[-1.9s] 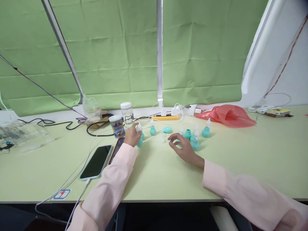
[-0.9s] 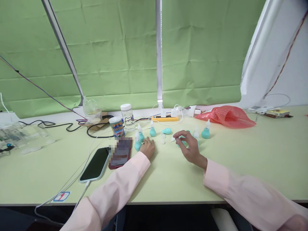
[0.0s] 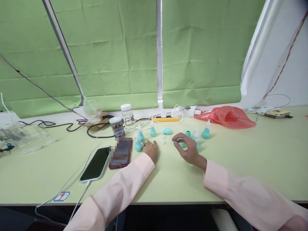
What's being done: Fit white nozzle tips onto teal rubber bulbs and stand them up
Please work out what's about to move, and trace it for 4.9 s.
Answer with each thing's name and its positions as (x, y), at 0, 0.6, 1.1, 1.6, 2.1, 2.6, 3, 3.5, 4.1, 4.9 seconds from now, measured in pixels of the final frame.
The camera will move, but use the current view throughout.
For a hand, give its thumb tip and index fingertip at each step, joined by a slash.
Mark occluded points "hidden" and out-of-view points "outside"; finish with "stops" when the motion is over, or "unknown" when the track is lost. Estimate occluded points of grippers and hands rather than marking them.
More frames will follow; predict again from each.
clear plastic nozzle collar: (163, 141) (163, 141) (163, 141) (164, 138) (166, 136) (168, 142) (169, 144) (169, 150) stops
left hand: (152, 148)/(154, 142) (157, 146)/(160, 142) (155, 146)/(155, 144) (168, 138)/(166, 137) (167, 135)/(167, 134) (166, 138)/(167, 138) (158, 147)/(158, 148) (167, 146)/(168, 146) (169, 147)/(170, 146) (169, 148)/(171, 147)
right hand: (176, 143)/(174, 141) (177, 142)/(174, 141) (175, 144)/(173, 142) (175, 143)/(173, 142) (174, 143)/(171, 137) (169, 145)/(167, 144) (169, 148)/(167, 144) (169, 153)/(167, 150) stops

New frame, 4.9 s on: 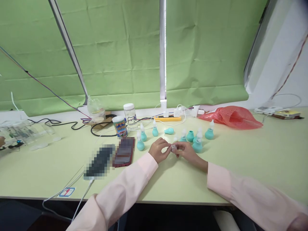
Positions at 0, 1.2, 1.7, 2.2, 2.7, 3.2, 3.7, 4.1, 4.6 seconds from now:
teal rubber bulb: (169, 131) (169, 131) (169, 131) (169, 131) (165, 137) (161, 144) (161, 151) stops
clear plastic nozzle collar: (174, 148) (171, 149) (171, 149) (170, 148) (170, 153) (173, 149) (171, 152) (170, 155) (173, 153)
left hand: (172, 147)/(173, 147) (170, 152)/(174, 146) (169, 150)/(173, 146) (167, 136)/(169, 128) (171, 134)/(175, 130) (159, 141)/(161, 138) (166, 154)/(167, 149) (167, 159)/(168, 153) (172, 157)/(169, 149)
right hand: (172, 150)/(170, 149) (172, 150)/(171, 153) (172, 150)/(170, 152) (172, 150)/(173, 151) (171, 153)/(172, 155) (175, 152)/(174, 148) (175, 155)/(171, 152) (176, 160)/(169, 156) (173, 156)/(170, 155)

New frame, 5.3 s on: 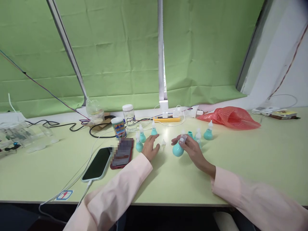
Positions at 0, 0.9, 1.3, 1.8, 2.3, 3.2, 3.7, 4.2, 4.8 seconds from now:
teal rubber bulb: (178, 150) (180, 152) (179, 154) (179, 158) (180, 153) (161, 147) (153, 144) stops
clear plastic nozzle collar: (183, 139) (172, 148) (172, 151) (171, 152) (173, 148) (159, 141) (152, 138) stops
white nozzle tip: (164, 143) (167, 145) (167, 148) (167, 148) (169, 143) (157, 137) (152, 134) stops
left hand: (160, 145)/(161, 136) (165, 144)/(165, 143) (166, 145)/(165, 146) (166, 145)/(163, 148) (171, 146)/(171, 142) (160, 140)/(164, 135) (167, 146)/(169, 144) unknown
right hand: (180, 141)/(177, 139) (173, 153)/(170, 146) (172, 155)/(168, 148) (171, 154)/(166, 152) (171, 157)/(170, 150) (179, 144)/(171, 141) (167, 142)/(166, 138) (169, 144)/(167, 144) (178, 154)/(172, 151)

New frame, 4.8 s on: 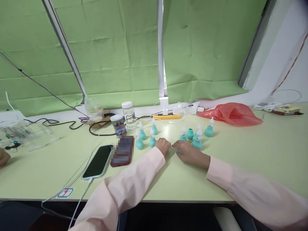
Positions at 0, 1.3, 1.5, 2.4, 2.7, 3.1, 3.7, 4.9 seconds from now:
left hand: (164, 145)/(166, 147) (168, 150)/(166, 144) (169, 149)/(167, 145) (170, 149)/(169, 144) (169, 148)/(170, 147) (168, 149)/(169, 146) (168, 152)/(168, 145) (182, 138)/(188, 135)
right hand: (179, 152)/(172, 149) (172, 150)/(172, 147) (173, 149)/(174, 147) (174, 148)/(176, 148) (175, 147)/(176, 148) (175, 147)/(176, 149) (176, 147)/(177, 148) (174, 150)/(173, 148)

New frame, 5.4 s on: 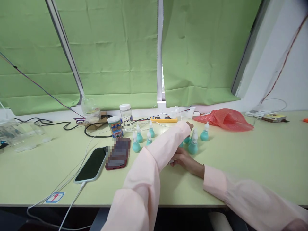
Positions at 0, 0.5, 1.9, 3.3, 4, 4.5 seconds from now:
teal rubber bulb: (188, 124) (191, 106) (159, 163) (153, 153) (156, 159) (159, 161)
clear plastic nozzle collar: hidden (168, 151) (167, 163) (160, 151) (162, 157) (164, 159)
white nozzle tip: hidden hidden (163, 152) hidden (168, 155) (168, 157)
right hand: (170, 159)/(167, 155) (169, 153)/(169, 153) (168, 166)/(164, 161) (168, 156)/(165, 156) (170, 158)/(167, 152) (171, 157)/(169, 156)

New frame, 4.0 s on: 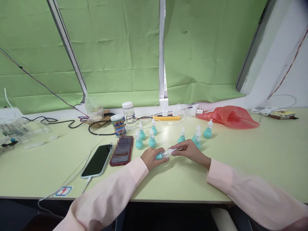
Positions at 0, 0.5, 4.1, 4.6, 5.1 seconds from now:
teal rubber bulb: (159, 156) (162, 158) (167, 135) stops
clear plastic nozzle collar: (166, 154) (167, 155) (167, 129) stops
white nozzle tip: (171, 151) (172, 153) (167, 125) stops
right hand: (173, 154)/(170, 149) (175, 154)/(172, 153) (183, 136)/(182, 129) (182, 135)/(181, 130) (181, 137)/(183, 137)

